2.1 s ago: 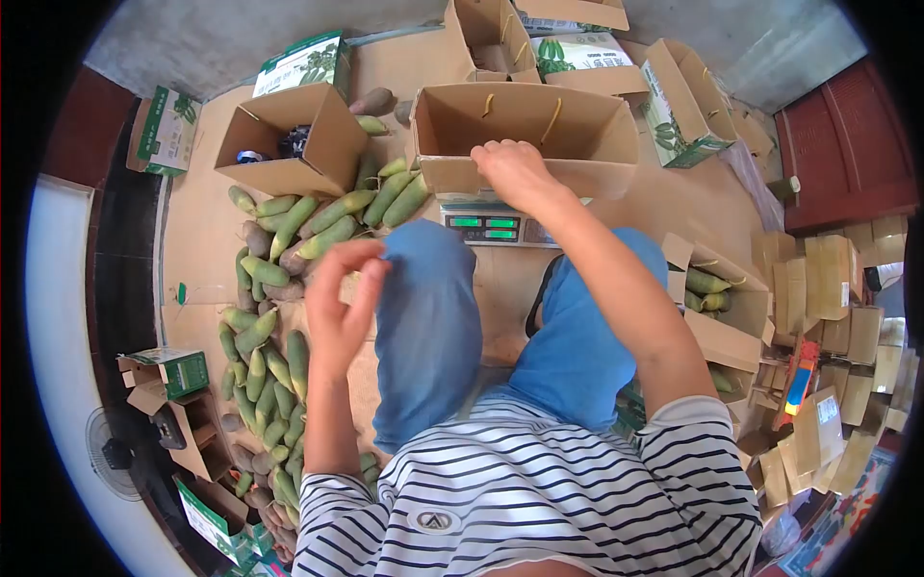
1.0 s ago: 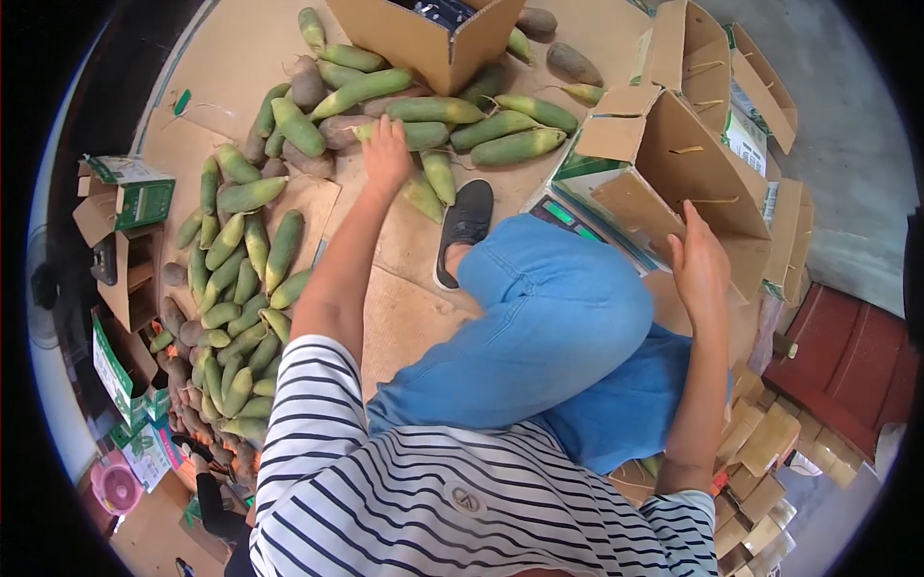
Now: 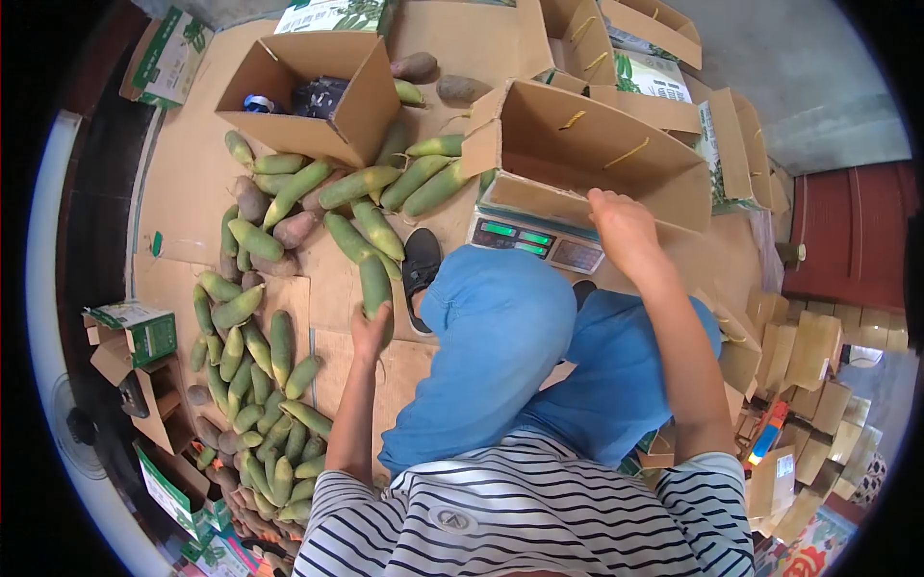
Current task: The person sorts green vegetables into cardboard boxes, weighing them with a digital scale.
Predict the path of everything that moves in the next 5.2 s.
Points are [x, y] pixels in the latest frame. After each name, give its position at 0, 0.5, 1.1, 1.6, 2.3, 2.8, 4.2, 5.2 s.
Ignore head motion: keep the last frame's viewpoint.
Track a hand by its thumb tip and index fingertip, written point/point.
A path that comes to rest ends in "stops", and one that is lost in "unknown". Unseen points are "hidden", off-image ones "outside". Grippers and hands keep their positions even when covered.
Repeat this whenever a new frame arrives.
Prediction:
open cardboard box with yellow handles: [589, 156] [595, 161] [553, 161] [546, 149] [575, 156] [583, 158] [571, 159] [582, 169]
green radish: [375, 291] [612, 143] hidden hidden hidden hidden hidden hidden
long green radish: [354, 242] [354, 242] [354, 242] [355, 243] [370, 293] [604, 145] [653, 199] [653, 199]
green radish with pale tip: [378, 228] [378, 228] [378, 228] [378, 228] [378, 228] [378, 228] [373, 241] [387, 163]
thick green radish: [358, 186] [358, 186] [358, 186] [358, 186] [358, 186] [358, 186] [358, 186] [380, 242]
left hand: [386, 304]/[375, 303] [590, 172]/[590, 120] [371, 276]/[355, 274] [376, 250]/[376, 260] [381, 315]/[377, 317] [550, 185]/[538, 126] [372, 255]/[383, 256] [394, 277]/[378, 261]
right hand: [602, 215]/[601, 208] [599, 213]/[598, 205] [589, 210]/[593, 202] [587, 203]/[592, 196] [592, 210]/[598, 203] [592, 210]/[595, 200] [571, 205]/[582, 199] [580, 217]/[586, 197]

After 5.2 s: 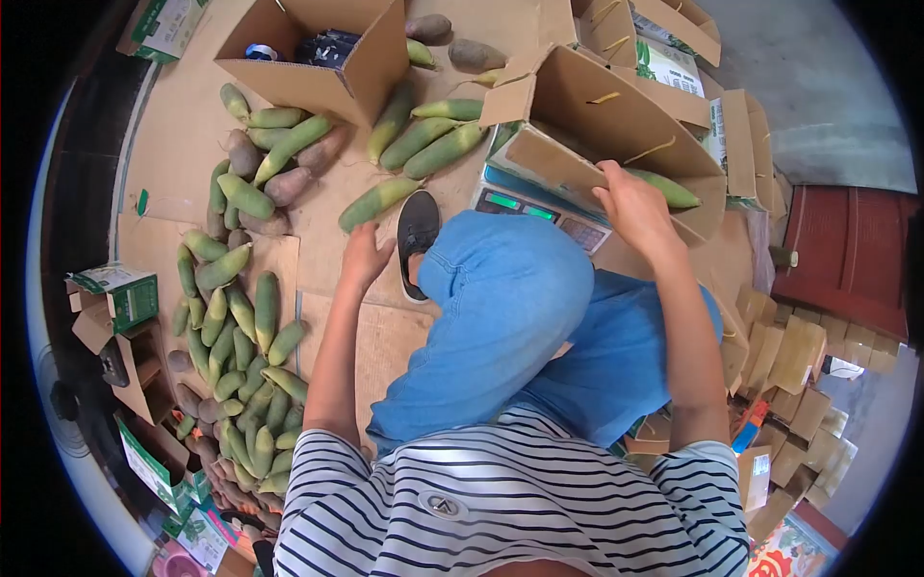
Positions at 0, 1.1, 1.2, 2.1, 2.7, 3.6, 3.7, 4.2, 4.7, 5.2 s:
open cardboard box with yellow handles: [606, 144] [600, 135] [606, 136] [623, 152] [591, 157] [571, 149] stops
thick green radish: [378, 202] [388, 211] [384, 232] [619, 151] hidden hidden hidden hidden hidden hidden
green radish: [286, 342] [286, 342] [286, 342] [286, 342] [286, 342] [289, 333] [298, 315] [330, 216] stops
dark green radish: [266, 310] [266, 310] [266, 310] [266, 310] [266, 310] [266, 310] [266, 310] [266, 310] [278, 301] [350, 241]
left hand: [392, 240]/[377, 222] [389, 239]/[370, 235] [392, 253]/[378, 259] [588, 136]/[576, 86] [372, 370]/[360, 361] [298, 334]/[291, 325] [316, 318]/[301, 305] [308, 242]/[292, 232] [289, 307]/[270, 307] [347, 245]/[339, 249]
right hand: [600, 192]/[607, 173] [605, 188]/[609, 161] [616, 190]/[619, 156] [647, 211]/[656, 206] [636, 203]/[638, 187] [615, 192]/[631, 169] [618, 191]/[632, 168] [617, 189]/[623, 175] [621, 190]/[634, 171] [614, 193]/[625, 175]

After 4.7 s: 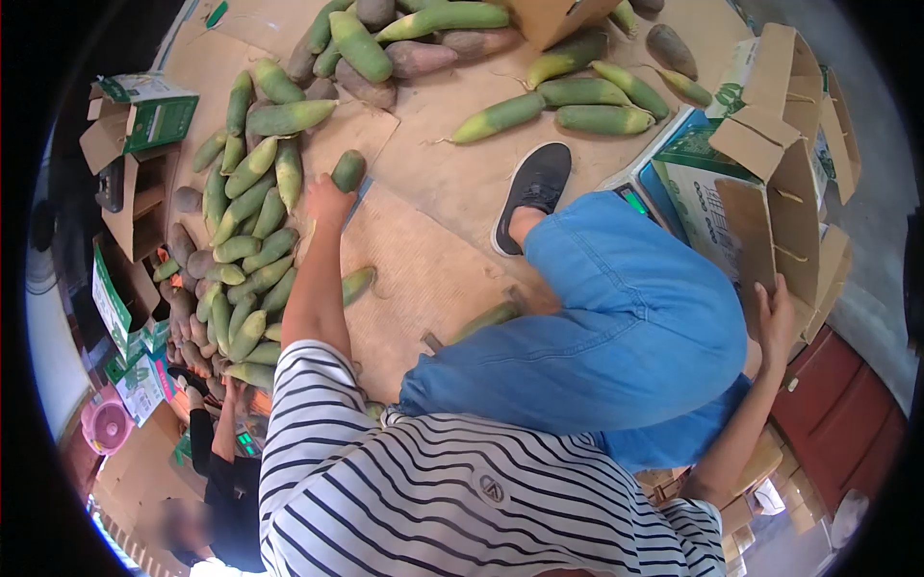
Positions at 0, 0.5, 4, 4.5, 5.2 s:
open cardboard box with yellow handles: [748, 216] [748, 215] hidden hidden [758, 188]
dark green radish: [341, 180] [474, 160] hidden hidden hidden
green radish with pale tip: hidden hidden [300, 386] [459, 212] [469, 201]
left hand: [353, 194]/[329, 184] [474, 165]/[454, 161] [337, 383]/[333, 373] [356, 295]/[329, 272] [374, 318]/[364, 297]

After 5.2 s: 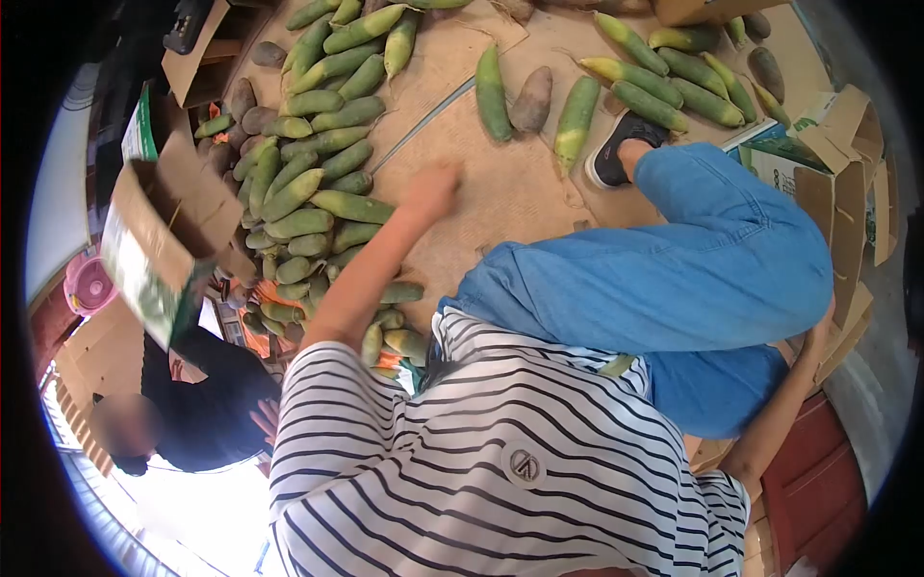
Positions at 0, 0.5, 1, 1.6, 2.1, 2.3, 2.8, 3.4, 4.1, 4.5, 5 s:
open cardboard box with yellow handles: [823, 195] [822, 193] [815, 206] [819, 198] [819, 208] [817, 197] [818, 190] [822, 205] [829, 249] [836, 258] [839, 264]
large green radish: hidden [605, 120] [605, 120] [605, 120] [605, 120] [605, 120] [605, 120] [605, 120] [596, 104] [591, 96] [585, 86]
green radish with yellowish tip: [352, 206] [355, 203] [469, 123] [653, 34] [653, 34] [653, 34] hidden hidden hidden hidden hidden
green radish: hidden hidden hidden [343, 189] [343, 188] [368, 159] [484, 78] [462, 30] hidden hidden hidden
plump green radish: hidden hidden hidden hidden hidden hidden [316, 229] [531, 79] [865, 273] hidden hidden
left hand: [453, 196]/[450, 172] [366, 208]/[368, 195] [471, 150]/[453, 129] [318, 177]/[318, 169] [328, 174]/[328, 164] [397, 132]/[393, 117] [325, 237]/[322, 207] [526, 66]/[506, 45] [860, 193]/[854, 158] [598, 136]/[579, 120] [603, 136]/[588, 121]

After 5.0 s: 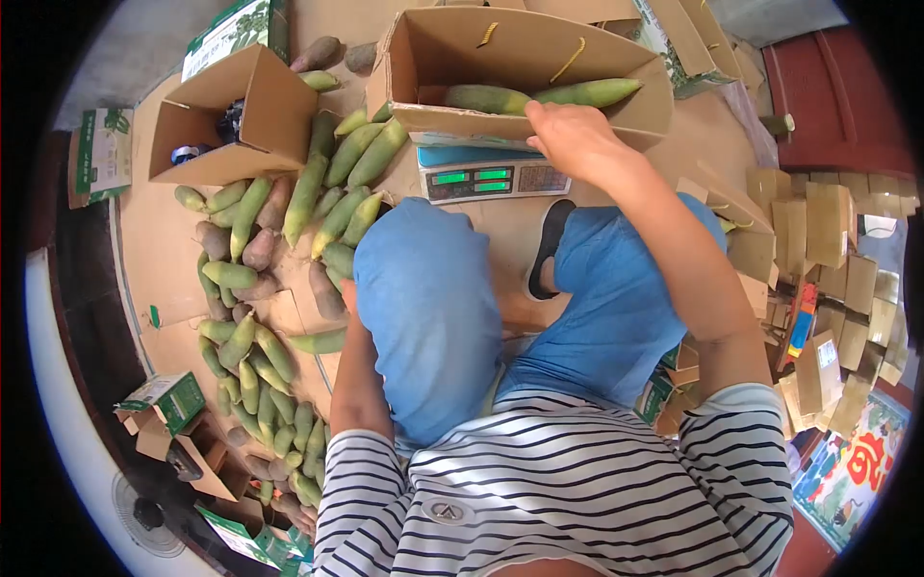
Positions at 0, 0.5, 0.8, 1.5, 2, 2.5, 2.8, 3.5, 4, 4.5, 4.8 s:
open cardboard box with yellow handles: [523, 81] [535, 79] [527, 82] [503, 109] [511, 87] [534, 85] [529, 79] [545, 97] [538, 97] stops
green radish with pale tip: [356, 294] [356, 294] [356, 294] [356, 294] [353, 280] [451, 30] [497, 63] stops
large green radish: [342, 261] [257, 157] [531, 34] [508, 94] stops
left hand: [377, 278]/[366, 280] [333, 187]/[288, 158] [486, 67]/[455, 20] [360, 290]/[344, 296] [353, 276]/[359, 279] [443, 81]/[399, 13] [395, 118]/[372, 92] [404, 304]/[370, 250] unknown
right hand: [534, 138]/[542, 120] [535, 132]/[534, 120] [541, 127]/[535, 119] [527, 129]/[535, 119] [531, 128]/[538, 116] [543, 128]/[538, 122] [545, 125]/[540, 118] [570, 29]/[574, 14] [563, 63]/[574, 59] [571, 110]/[582, 103] [571, 117]/[582, 109]

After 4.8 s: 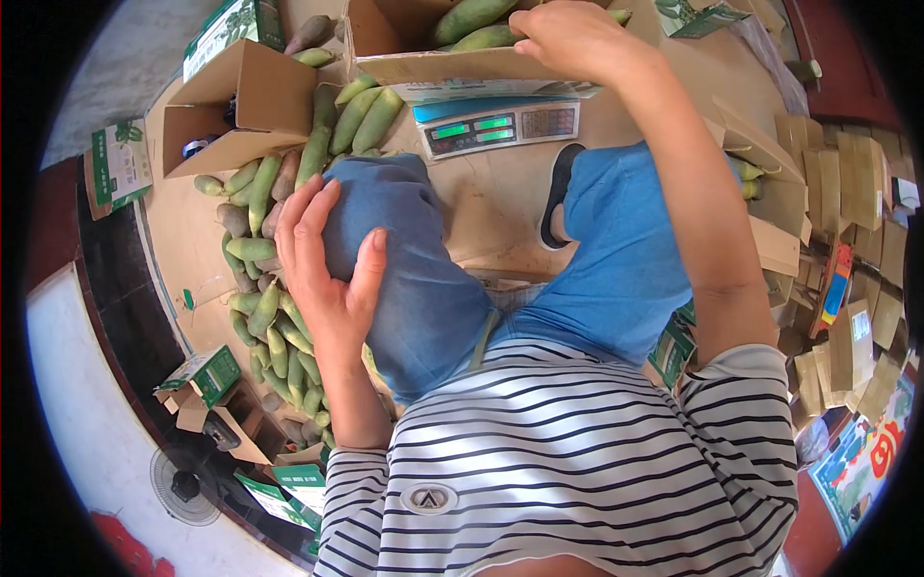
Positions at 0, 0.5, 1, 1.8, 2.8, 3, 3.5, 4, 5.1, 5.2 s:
open cardboard box with yellow handles: [488, 36] [494, 34] [508, 21] [492, 32] [538, 21] [631, 23] [729, 96] [720, 87] stops
left hand: [381, 230]/[334, 187] [338, 200]/[284, 156] outside [357, 24]/[337, 25] outside outside [708, 97]/[686, 89] [533, 163]/[534, 145] [498, 162]/[500, 144] [503, 166]/[505, 146]
right hand: [525, 48]/[541, 39] [523, 53]/[529, 44] [529, 48]/[518, 47] outside [686, 21]/[694, 29] [760, 37]/[765, 45] [787, 97]/[788, 105] outside outside outside

